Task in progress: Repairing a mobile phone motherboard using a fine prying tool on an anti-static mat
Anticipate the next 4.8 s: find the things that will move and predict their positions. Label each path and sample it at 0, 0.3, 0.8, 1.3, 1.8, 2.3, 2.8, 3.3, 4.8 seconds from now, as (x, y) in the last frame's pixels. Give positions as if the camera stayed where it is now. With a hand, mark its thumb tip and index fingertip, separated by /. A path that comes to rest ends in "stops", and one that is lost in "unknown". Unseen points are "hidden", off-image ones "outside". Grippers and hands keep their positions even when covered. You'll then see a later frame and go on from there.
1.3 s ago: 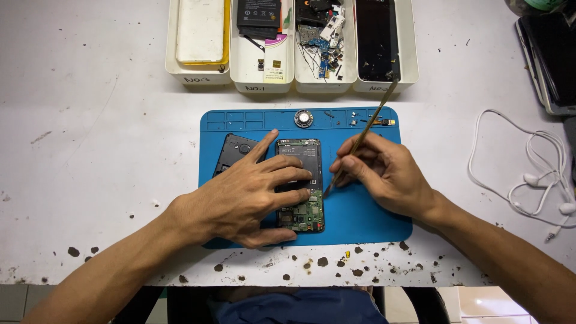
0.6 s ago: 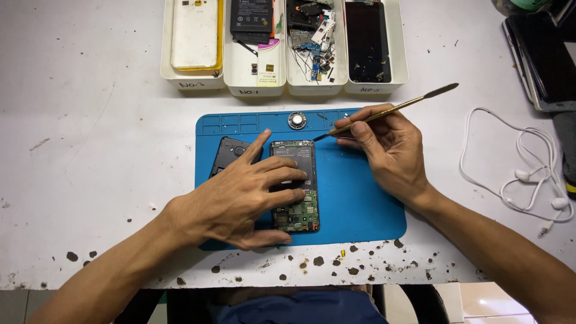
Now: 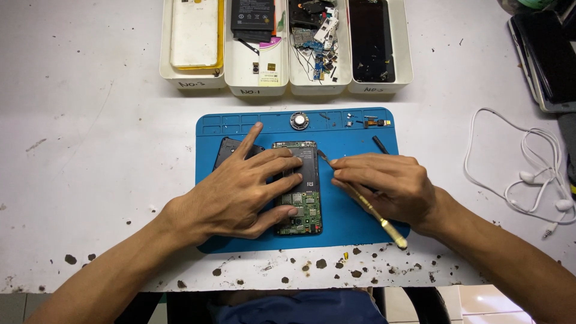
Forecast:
gold metal prying tool: (360, 198) (342, 211) (341, 212) (338, 213) (339, 213) (352, 203) (371, 132) (370, 192) (405, 197)
left hand: (295, 215)/(301, 180) (294, 216)/(302, 180) (294, 215)/(301, 182) (295, 215)/(301, 182) (295, 215)/(301, 182) (298, 216)/(300, 181) (300, 214)/(302, 181) (301, 210)/(302, 180) (294, 184)/(285, 182)
right hand: (335, 184)/(336, 176) (333, 194)/(329, 186) (332, 196)/(328, 191) (331, 198)/(327, 193) (332, 196)/(327, 191) (342, 186)/(333, 181) (373, 183)/(359, 130) (348, 178)/(341, 162) (389, 159)/(369, 156)

